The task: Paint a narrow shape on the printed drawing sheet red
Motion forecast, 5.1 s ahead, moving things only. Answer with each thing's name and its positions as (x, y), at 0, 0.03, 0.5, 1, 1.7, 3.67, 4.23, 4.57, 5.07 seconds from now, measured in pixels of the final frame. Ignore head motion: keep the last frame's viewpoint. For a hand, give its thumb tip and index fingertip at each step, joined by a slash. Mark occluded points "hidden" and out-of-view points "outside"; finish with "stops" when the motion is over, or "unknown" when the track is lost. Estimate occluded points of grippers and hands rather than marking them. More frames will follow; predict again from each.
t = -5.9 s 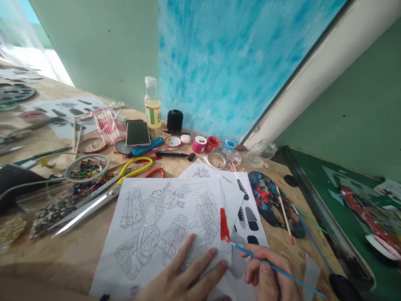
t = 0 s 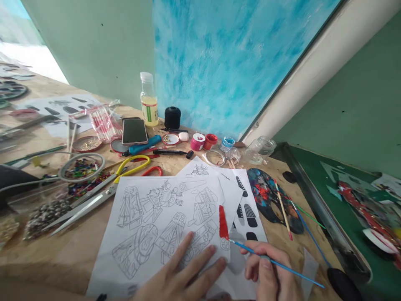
thin blue paintbrush: (274, 262) (274, 262) (278, 261) (278, 260) (276, 257) (280, 263) (280, 258) (277, 253) (285, 246)
left hand: outside/(230, 286) outside/(231, 288) outside/(236, 295) outside/(235, 293) outside/(232, 290) (211, 298)/(228, 282) outside/(233, 287) outside/(238, 296) outside/(230, 288)

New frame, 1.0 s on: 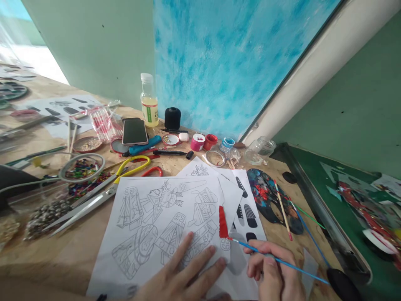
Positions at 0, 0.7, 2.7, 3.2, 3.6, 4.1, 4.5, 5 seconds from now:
thin blue paintbrush: (278, 260) (276, 258) (280, 263) (280, 258) (277, 254) (284, 247) (283, 248) (277, 261)
left hand: outside/(235, 294) outside/(232, 291) (211, 298)/(228, 282) outside/(233, 287) outside/(238, 297) outside/(230, 288) outside/(231, 291) outside/(232, 300)
right hand: (267, 257)/(255, 249) (266, 257)/(255, 249) (269, 259)/(260, 251) (262, 251)/(257, 240) (257, 243)/(250, 234) (263, 232)/(264, 237) (266, 231)/(255, 228) (266, 230)/(256, 233)

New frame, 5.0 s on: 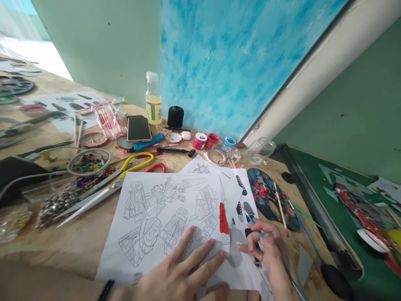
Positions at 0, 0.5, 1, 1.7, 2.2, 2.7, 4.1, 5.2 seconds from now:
thin blue paintbrush: (274, 253) (276, 257) (288, 267) outside hidden hidden (296, 257) (374, 280)
left hand: (211, 298)/(230, 289) outside/(231, 290) outside/(229, 290) outside/(225, 289) outside/(214, 289) outside/(211, 287) outside/(211, 297) outside/(211, 286)
right hand: (264, 224)/(254, 229) (264, 227)/(253, 219) (275, 230)/(256, 219) outside/(357, 250) unknown

